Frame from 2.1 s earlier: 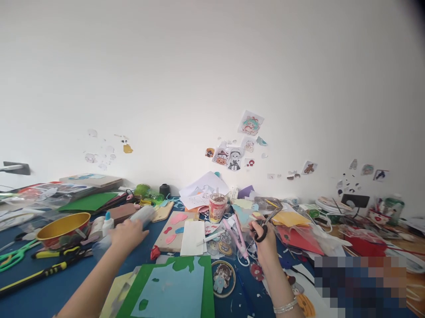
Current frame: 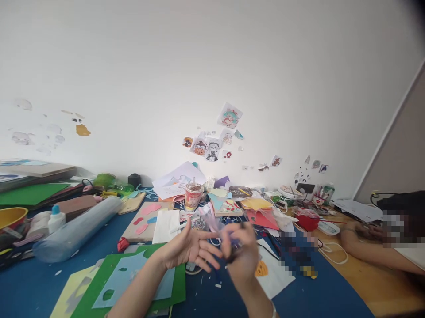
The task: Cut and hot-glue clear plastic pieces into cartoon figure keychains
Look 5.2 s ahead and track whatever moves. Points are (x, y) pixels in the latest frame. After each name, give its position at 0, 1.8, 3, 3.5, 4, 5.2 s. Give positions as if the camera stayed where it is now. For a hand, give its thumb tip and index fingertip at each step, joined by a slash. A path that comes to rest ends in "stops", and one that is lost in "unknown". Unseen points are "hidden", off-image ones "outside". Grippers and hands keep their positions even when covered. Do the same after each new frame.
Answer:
black-handled scissors: (235, 245) (245, 264) (198, 231) (200, 226) (207, 222) (210, 223)
clear plastic piece: (214, 237) (188, 224) (188, 225) (188, 228) (198, 220) (197, 232)
small cartoon girl cutout: (191, 266) (191, 266) (191, 266) (193, 238) (206, 221) (202, 229)
left hand: (196, 218)/(219, 241) (182, 207)/(185, 206) (184, 211)/(192, 211) (181, 210)/(188, 208) (197, 215)/(196, 210) (197, 218)/(199, 208)
right hand: (230, 233)/(228, 243) (236, 261)/(239, 246) (192, 241)/(190, 226) (194, 235)/(200, 215) (195, 229)/(201, 217) (200, 226)/(202, 218)

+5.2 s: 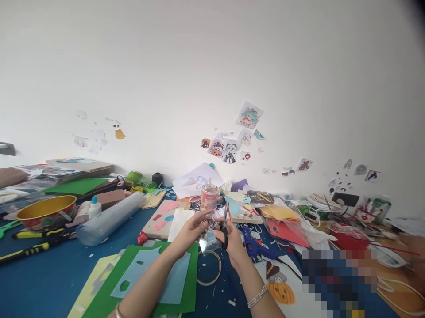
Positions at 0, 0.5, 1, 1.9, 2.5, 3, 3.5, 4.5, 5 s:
black-handled scissors: (224, 227) (230, 224) (228, 226) (231, 224) (227, 226) (231, 226) (230, 225) (234, 224) (240, 224)
clear plastic piece: (211, 235) (213, 238) (213, 235) (211, 231) (209, 240) (212, 242) (216, 235) (216, 232) (221, 230)
small cartoon girl cutout: (211, 235) (215, 234) (214, 233) (212, 230) (207, 233) (212, 233) (220, 228) (221, 228) (226, 227)
left hand: (211, 221)/(213, 210) (204, 237)/(217, 220) (212, 224)/(215, 219) (207, 214)/(206, 221) (203, 216)/(202, 228) (204, 216)/(209, 223) (206, 227)/(211, 223) unknown
right hand: (213, 229)/(217, 221) (217, 226)/(222, 220) (216, 227)/(221, 221) (220, 224)/(224, 219) (217, 224)/(219, 221) (221, 223)/(224, 222) (224, 221)/(227, 219) (230, 219)/(233, 214) (235, 217)/(238, 217)

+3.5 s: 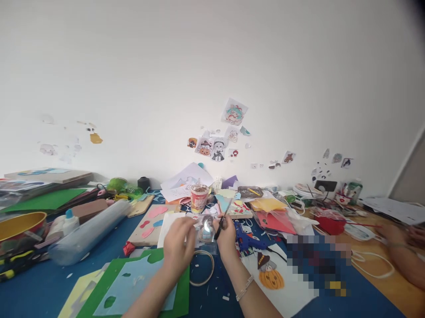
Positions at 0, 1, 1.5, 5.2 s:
black-handled scissors: (220, 223) (225, 222) (231, 221) (224, 221)
clear plastic piece: (207, 236) (207, 232) (213, 229) (215, 227)
small cartoon girl cutout: (207, 229) (210, 229) (215, 227) (216, 226)
right hand: (215, 220)/(217, 218) (221, 218)/(223, 212) (226, 215)/(228, 215) (220, 217)/(219, 220)

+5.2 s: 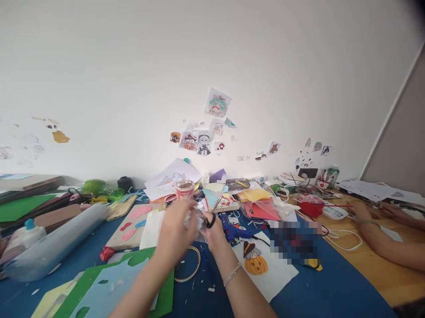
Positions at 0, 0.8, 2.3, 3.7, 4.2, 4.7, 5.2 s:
black-handled scissors: (209, 216) (254, 244) (205, 217) (211, 218) stops
clear plastic piece: (198, 224) (189, 232) (192, 226) (193, 226) (191, 227) (193, 225) (194, 224)
small cartoon girl cutout: (199, 223) (187, 241) (183, 249) stops
pumpkin with witch hat cutout: (254, 261) (251, 260) (195, 234) (191, 233) (190, 231) (193, 229) (194, 230)
left hand: (196, 219)/(199, 217) (195, 222)/(184, 232) unknown
right hand: (205, 213)/(204, 216) (257, 252)/(253, 242) (194, 226)/(199, 213) (198, 222)/(203, 212) (200, 222)/(204, 212) stops

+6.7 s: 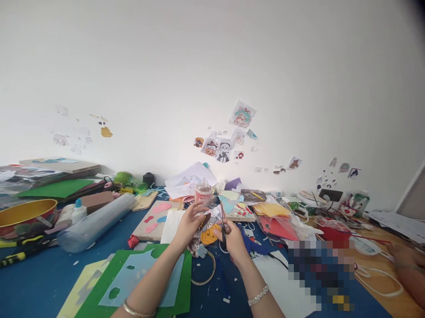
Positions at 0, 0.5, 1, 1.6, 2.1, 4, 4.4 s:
black-handled scissors: (223, 228) (223, 228) (230, 225) (229, 224) (230, 224) (233, 223) (222, 233)
clear plastic piece: (206, 226) (203, 225) (205, 231) (205, 231) (204, 231) (203, 235) (202, 242)
pumpkin with witch hat cutout: (209, 231) (207, 229) (214, 219) (216, 223) (215, 221) (208, 218) (207, 219)
left hand: (206, 212)/(203, 203) (199, 207)/(194, 199) (206, 213)/(206, 204) (204, 209)/(202, 216) (203, 209)/(201, 217) (213, 216)/(212, 218) (210, 216)/(210, 218)
right hand: (213, 230)/(218, 225) (213, 230)/(218, 227) (221, 224)/(222, 223) (224, 220)/(221, 224) (220, 223)/(225, 218) (222, 223)/(224, 218) (211, 238)/(210, 227)

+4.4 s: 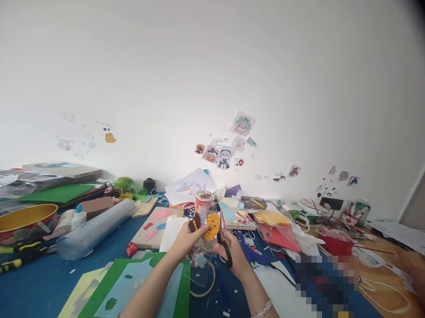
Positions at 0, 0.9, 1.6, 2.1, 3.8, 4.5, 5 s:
black-handled scissors: (222, 241) (224, 240) (221, 241) (219, 243) (219, 250) (229, 235) (234, 233)
clear plastic piece: (202, 250) (202, 251) (200, 251) (197, 253) (188, 259) (197, 260) (201, 249)
pumpkin with witch hat cutout: (208, 226) (208, 226) (206, 228) (203, 229) (199, 238) (208, 246) (215, 240)
left hand: (211, 223)/(211, 225) (211, 223)/(209, 229) (210, 226)/(208, 228) (206, 226)/(206, 228) (203, 236)/(195, 238) (214, 247)/(207, 245) (210, 225)/(204, 241)
right hand: (211, 247)/(211, 234) (213, 242)/(213, 241) (212, 243)/(213, 246) (210, 246)/(211, 244) (208, 255)/(210, 253) (215, 241)/(222, 230) (221, 235)/(226, 227)

